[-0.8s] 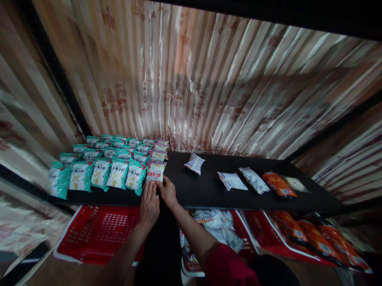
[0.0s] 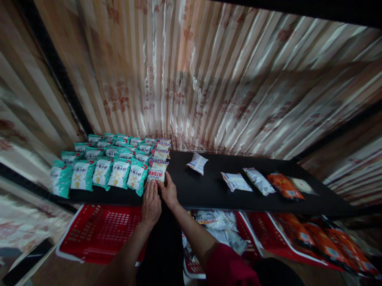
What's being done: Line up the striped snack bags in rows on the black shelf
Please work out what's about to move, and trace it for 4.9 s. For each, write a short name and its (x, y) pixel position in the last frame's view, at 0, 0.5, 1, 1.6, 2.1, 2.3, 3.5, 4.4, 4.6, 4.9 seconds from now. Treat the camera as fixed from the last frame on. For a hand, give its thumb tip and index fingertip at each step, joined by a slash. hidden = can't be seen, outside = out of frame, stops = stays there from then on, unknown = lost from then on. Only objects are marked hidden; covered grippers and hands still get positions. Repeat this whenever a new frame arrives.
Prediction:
striped-edge snack bag: hidden hidden hidden hidden hidden hidden (206, 240) (217, 258) (214, 260) (214, 259)
left hand: (157, 196)/(157, 183) (157, 196)/(157, 183) (159, 196)/(158, 184) (181, 217)/(185, 205) (194, 245)/(196, 225) (196, 247)/(196, 226) (203, 245)/(199, 240) (214, 259)/(209, 252) (212, 251)/(209, 251) (211, 251)/(208, 254)
right hand: (160, 181)/(164, 170) (160, 181)/(164, 172) (162, 184)/(165, 176) (197, 206)/(193, 197) (213, 227)/(211, 219) (210, 229)/(207, 226) (216, 261)/(213, 255) (228, 249)/(217, 240) (225, 250)/(215, 241) (224, 251)/(215, 243)

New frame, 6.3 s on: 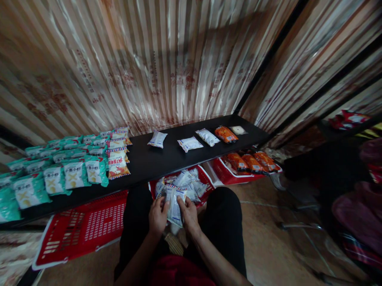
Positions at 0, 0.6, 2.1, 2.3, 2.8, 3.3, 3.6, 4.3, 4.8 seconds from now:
striped-edge snack bag: (175, 207) (175, 208) (172, 201) (169, 197) (166, 201) (167, 201) (168, 201) (170, 200) (171, 198)
left hand: (167, 201)/(166, 199) (168, 204)/(172, 197) (173, 214)/(170, 196) (167, 204)/(167, 194) (157, 195)/(164, 199) (154, 194)/(165, 194) (154, 196)/(164, 193) (154, 201)/(163, 196) (163, 204)/(165, 197)
right hand: (179, 197)/(177, 198) (178, 197)/(176, 200) (181, 195)/(180, 193) (179, 196)/(180, 192) (175, 201)/(177, 192) (176, 199)/(181, 194) (177, 199)/(182, 202) (178, 197)/(176, 202) (177, 192)/(176, 189)

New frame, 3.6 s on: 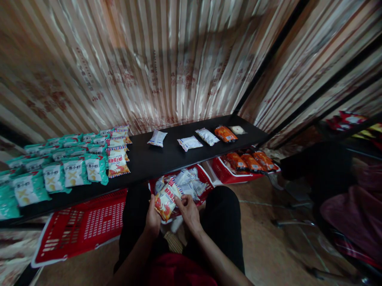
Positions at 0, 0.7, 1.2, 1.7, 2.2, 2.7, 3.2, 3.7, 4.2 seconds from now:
striped-edge snack bag: (168, 199) (170, 198) (171, 196) (164, 191) (159, 190) (161, 178) (145, 139) (149, 133) (151, 133)
left hand: (154, 194)/(164, 191) (154, 199)/(163, 194) (163, 202)/(164, 196) (161, 198)/(162, 193) (156, 196)/(158, 193) (158, 183)/(159, 181) (142, 140)/(142, 142) (146, 134)/(145, 134) (149, 134)/(146, 134)
right hand: (177, 197)/(181, 200) (178, 195)/(175, 200) (176, 190)/(175, 187) (168, 187)/(168, 184) (167, 196)/(165, 189) (167, 184)/(163, 180) (149, 137)/(147, 141) (151, 131)/(151, 135) unknown

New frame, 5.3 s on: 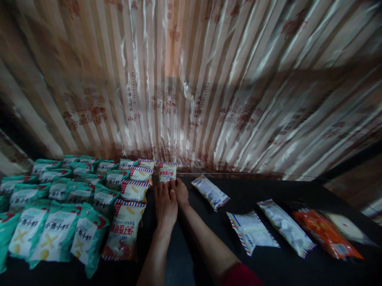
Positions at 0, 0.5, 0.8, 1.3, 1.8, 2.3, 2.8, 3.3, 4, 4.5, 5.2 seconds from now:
striped-edge snack bag: (210, 192) (210, 192) (210, 192) (210, 192) (201, 189) (197, 216) (202, 268) (201, 269) (209, 276) outside outside
left hand: (170, 191)/(167, 183) (170, 191)/(167, 184) (169, 191)/(167, 183) (169, 191)/(167, 185) (180, 195)/(176, 189) (180, 199)/(179, 193) (176, 234)/(183, 224) outside/(205, 265) outside/(203, 270) outside outside
right hand: (172, 179)/(171, 182) (169, 180)/(172, 177) (171, 182)/(174, 176) (174, 185)/(177, 176) (196, 193)/(201, 181) (191, 226)/(190, 205) outside/(197, 247) outside/(209, 249) outside/(231, 285) outside outside

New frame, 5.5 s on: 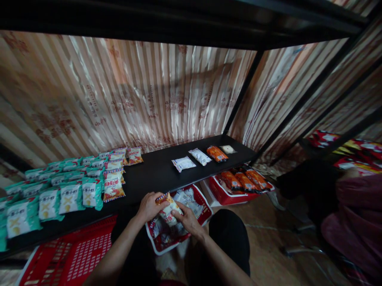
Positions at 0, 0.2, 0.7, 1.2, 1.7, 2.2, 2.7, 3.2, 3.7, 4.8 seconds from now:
striped-edge snack bag: (169, 209) (169, 211) (168, 208) (171, 201) (172, 199) (165, 198) (161, 202) (159, 208) (155, 193) (138, 156)
left hand: (167, 202)/(165, 198) (167, 200)/(165, 198) (164, 194)/(163, 191) (166, 199)/(166, 200) (166, 201)/(161, 197) (162, 198)/(159, 195) (155, 201)/(155, 193) (158, 201)/(161, 194) (149, 184)/(147, 178) (141, 164)/(138, 159)
right hand: (173, 211)/(169, 203) (173, 210)/(168, 206) (174, 205)/(169, 205) (177, 199)/(172, 200) (177, 200)/(173, 200) (172, 202)/(168, 206) (170, 203)/(168, 207) (164, 212)/(162, 204) (157, 195)/(158, 193) (138, 159)/(140, 162)

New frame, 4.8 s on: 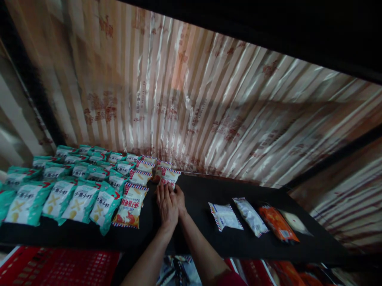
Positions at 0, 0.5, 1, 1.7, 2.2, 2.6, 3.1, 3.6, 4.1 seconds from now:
striped-edge snack bag: (169, 180) (165, 178) (162, 176) stops

